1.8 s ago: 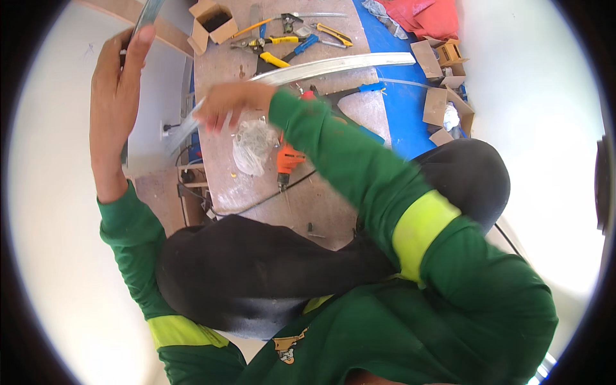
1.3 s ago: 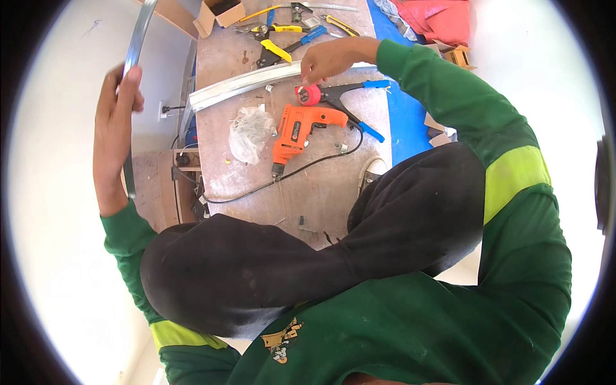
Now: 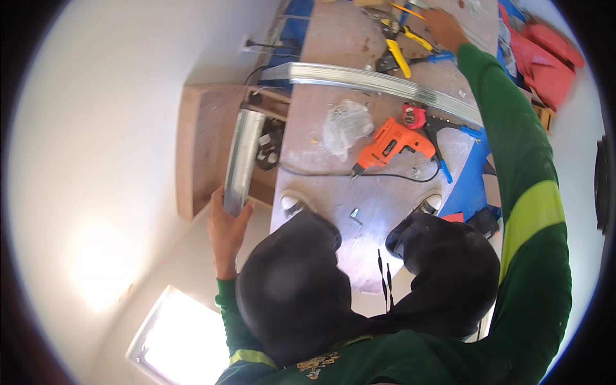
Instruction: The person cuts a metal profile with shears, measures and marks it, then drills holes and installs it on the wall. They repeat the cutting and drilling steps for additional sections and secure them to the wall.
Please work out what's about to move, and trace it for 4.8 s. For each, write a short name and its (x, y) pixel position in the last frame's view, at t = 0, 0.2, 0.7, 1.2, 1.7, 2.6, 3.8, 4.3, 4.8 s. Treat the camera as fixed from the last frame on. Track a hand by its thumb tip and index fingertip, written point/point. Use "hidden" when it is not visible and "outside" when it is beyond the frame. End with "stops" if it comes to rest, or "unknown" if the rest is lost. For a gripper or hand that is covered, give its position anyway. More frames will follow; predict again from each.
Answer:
short silver metal profile: (241, 168) (207, 205) hidden hidden hidden hidden hidden hidden hidden
yellow-orange pencil: (410, 13) (469, 51) (538, 118) (589, 241) (516, 350) hidden hidden hidden hidden
left hand: (250, 204)/(227, 188) (225, 242)/(194, 224) unknown
right hand: (426, 20)/(424, 13) (475, 69)/(476, 67) (485, 239)/(486, 238) (559, 253)/(556, 255) (491, 345)/(488, 348) unknown

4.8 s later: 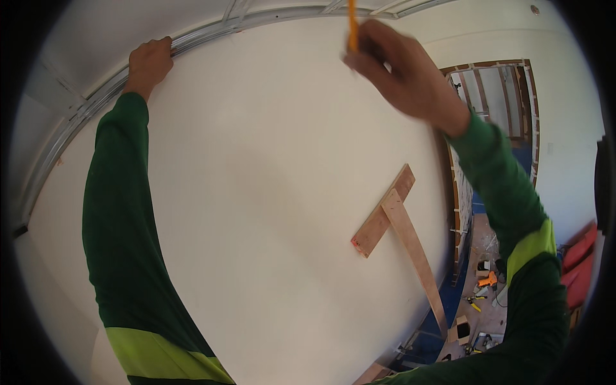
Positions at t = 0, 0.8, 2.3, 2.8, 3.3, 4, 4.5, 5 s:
short silver metal profile: (154, 60) (156, 55) (157, 50) (135, 71) (133, 71) (124, 82) (126, 79) (146, 61)
yellow-orange pencil: (352, 24) hidden hidden (89, 81) (92, 79) (91, 70) (83, 75) (367, 224)
right hand: (350, 60)/(354, 55) (207, 2)/outside (175, 8)/(191, 10) (85, 82)/(98, 74) (95, 82)/(99, 74) (90, 86)/(96, 79) (80, 91)/(82, 85) (365, 242)/(359, 244)

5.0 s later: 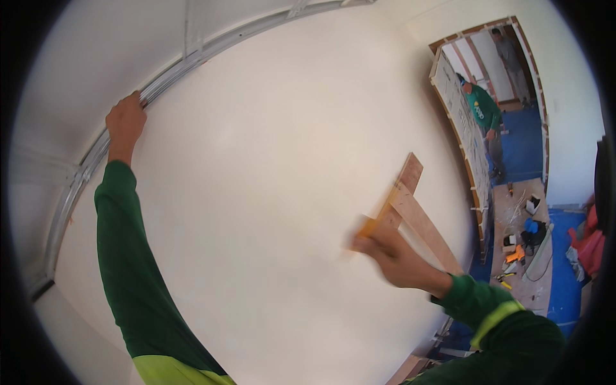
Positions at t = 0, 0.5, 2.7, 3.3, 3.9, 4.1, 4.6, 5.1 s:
short silver metal profile: (130, 111) (124, 114) (309, 342) (298, 344) (296, 340) (320, 345) outside outside
left hand: (140, 101)/(136, 99) (132, 103)/(123, 99) (315, 354)/(309, 339) (308, 347)/(295, 337) (303, 345)/(295, 336) (325, 353)/(314, 345) outside outside
right hand: (363, 249)/(358, 252) (523, 325)/(522, 329) unknown

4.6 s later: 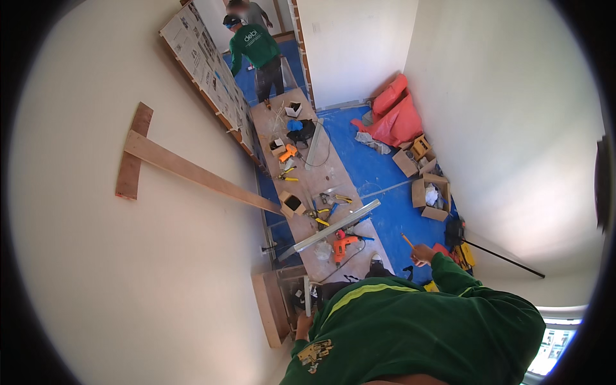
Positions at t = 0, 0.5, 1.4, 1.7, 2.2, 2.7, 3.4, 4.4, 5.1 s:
short silver metal profile: (308, 300) (321, 298) (338, 321) (324, 273) (315, 245) (312, 239) (309, 233) (308, 231) (292, 236)
yellow-orange pencil: (410, 244) (381, 265) (403, 284) (396, 300) (364, 249) (355, 244) stops
left hand: (315, 309)/(311, 310) (329, 302)/(326, 307) (343, 332)/(339, 329) (325, 281)/(317, 278) (326, 248)/(317, 238) (318, 241)/(316, 231) (313, 235)/(309, 225) (316, 230)/(308, 225) (297, 238)/(289, 233)
right hand: (411, 254)/(409, 258) (382, 277)/(390, 276) (411, 299)/(414, 302) (401, 309)/(406, 312) (372, 251)/(371, 251) (362, 242)/(361, 241) (361, 239)/(359, 239) (350, 232)/(350, 228) (328, 215)/(328, 199)

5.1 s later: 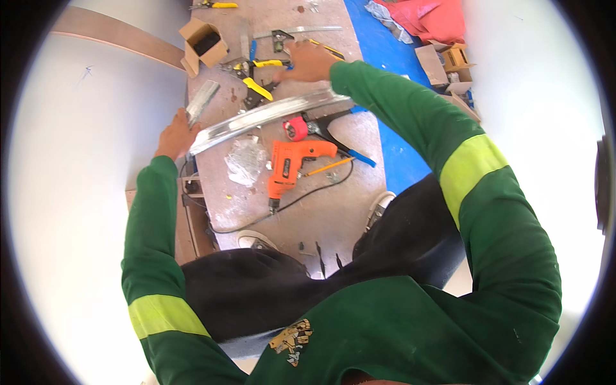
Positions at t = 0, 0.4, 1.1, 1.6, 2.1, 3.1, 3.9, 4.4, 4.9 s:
short silver metal profile: (188, 119) (186, 116) (268, 51) (284, 74) (285, 80) (264, 88) (271, 71) (277, 76) (282, 81)
yellow-handled tin snips: (252, 75) (258, 82) (352, 78) (361, 91) (364, 98) (360, 124) (362, 157) (360, 156) (358, 161)
left hand: (197, 124)/(183, 112) (197, 106)/(183, 102) (288, 35)/(275, 27) (333, 60)/(303, 58) (339, 66)/(307, 57) (323, 95)/(310, 61) (302, 103)/(318, 95) (305, 110)/(323, 100) (306, 108)/(322, 106)
right hand: (277, 79)/(290, 46) (257, 93)/(264, 65) (361, 112)/(354, 71) (361, 127)/(361, 82) (366, 131)/(366, 88) (357, 155)/(357, 145) (382, 187)/(378, 168) (375, 186)/(371, 166) (375, 188)/(373, 169)

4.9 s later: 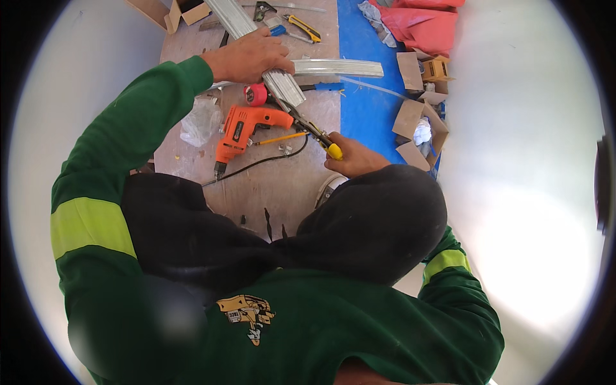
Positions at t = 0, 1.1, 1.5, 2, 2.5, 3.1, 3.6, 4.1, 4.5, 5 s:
short silver metal profile: (252, 43) (259, 53) (259, 48) (227, 33) outside (299, 20) (308, 20) (325, 28) (327, 32) (319, 53)
yellow-handled tin snips: (313, 132) (313, 143) (313, 141) (341, 121) (347, 102) (338, 122) (330, 127) (332, 133) (334, 134) (344, 137)
left hand: (269, 73)/(286, 74) (271, 87)/(288, 86) (274, 84)/(290, 87) (262, 69)/(275, 56) outside (285, 66)/(296, 67) (295, 67)/(306, 74) (307, 74)/(317, 87) (312, 76)/(321, 85) (312, 80)/(321, 91)
right hand: (327, 164)/(327, 147) (319, 173)/(322, 161) (321, 171)/(324, 161) (342, 156)/(343, 147) (342, 137)/(333, 119) (359, 160)/(343, 126) (351, 162)/(331, 123) (352, 169)/(329, 130) (354, 162)/(334, 130) (359, 161)/(355, 145)

